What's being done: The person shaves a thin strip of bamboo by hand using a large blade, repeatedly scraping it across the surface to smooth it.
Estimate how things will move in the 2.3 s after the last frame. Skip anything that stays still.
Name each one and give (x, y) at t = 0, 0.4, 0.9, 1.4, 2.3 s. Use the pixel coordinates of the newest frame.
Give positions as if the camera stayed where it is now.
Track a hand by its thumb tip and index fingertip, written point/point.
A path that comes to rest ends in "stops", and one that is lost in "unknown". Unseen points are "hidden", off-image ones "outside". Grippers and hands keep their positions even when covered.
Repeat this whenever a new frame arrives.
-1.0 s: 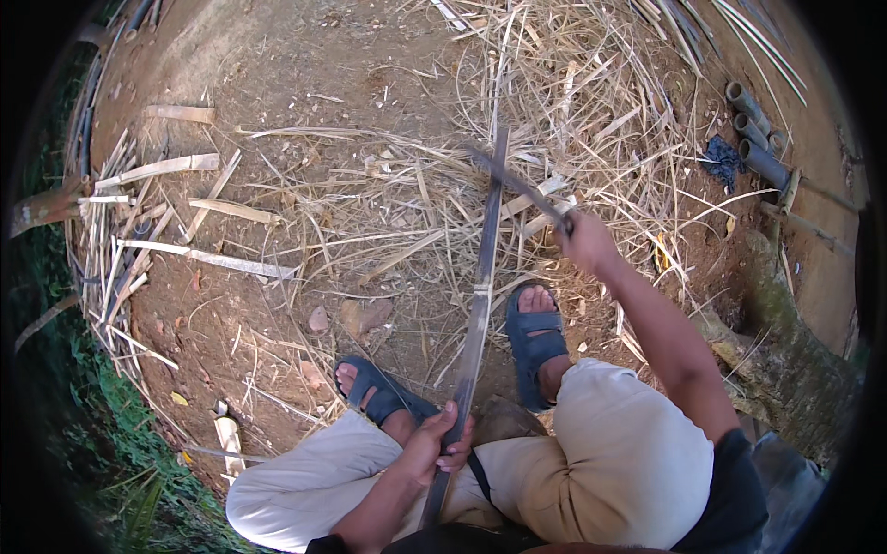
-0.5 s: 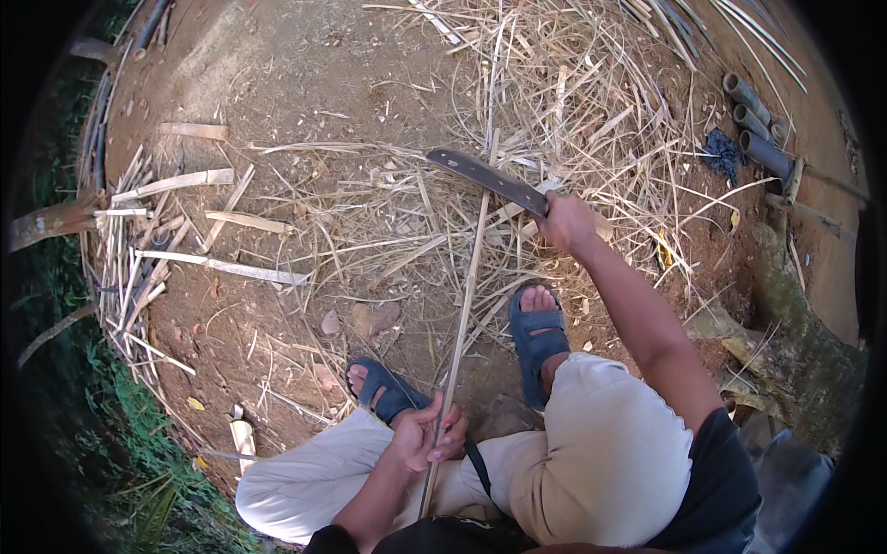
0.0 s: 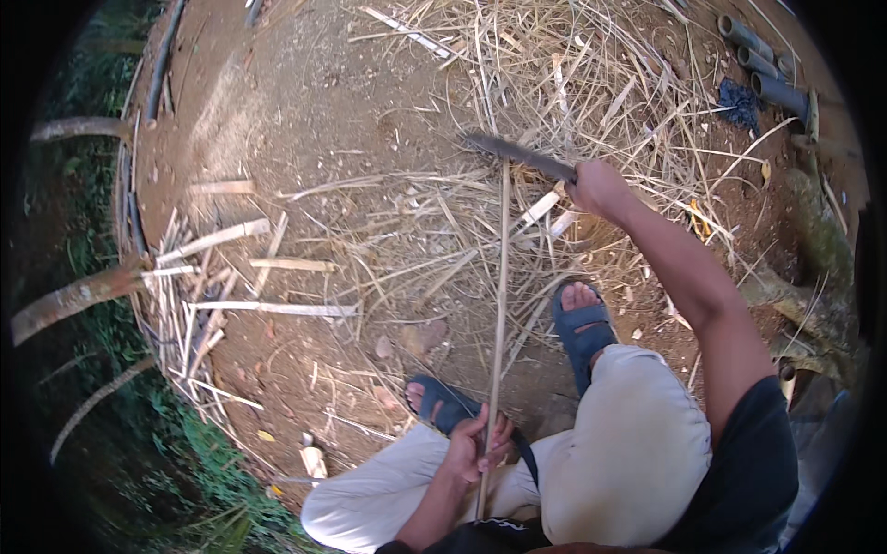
large dark blade with wooden handle: (534, 161) (525, 216) (528, 190) (526, 209) (508, 186)
long thin bamboo strip: (499, 332) (493, 328) (494, 327) (494, 330) (480, 349)
left hand: (482, 403)/(489, 433) (477, 393)/(492, 427) (483, 394)/(493, 430) (482, 393)/(493, 430) (466, 415)/(475, 453)
right hand: (573, 191)/(583, 189) (569, 242)/(569, 223) (575, 219)/(575, 205) (567, 216)/(563, 205) (554, 198)/(563, 189)

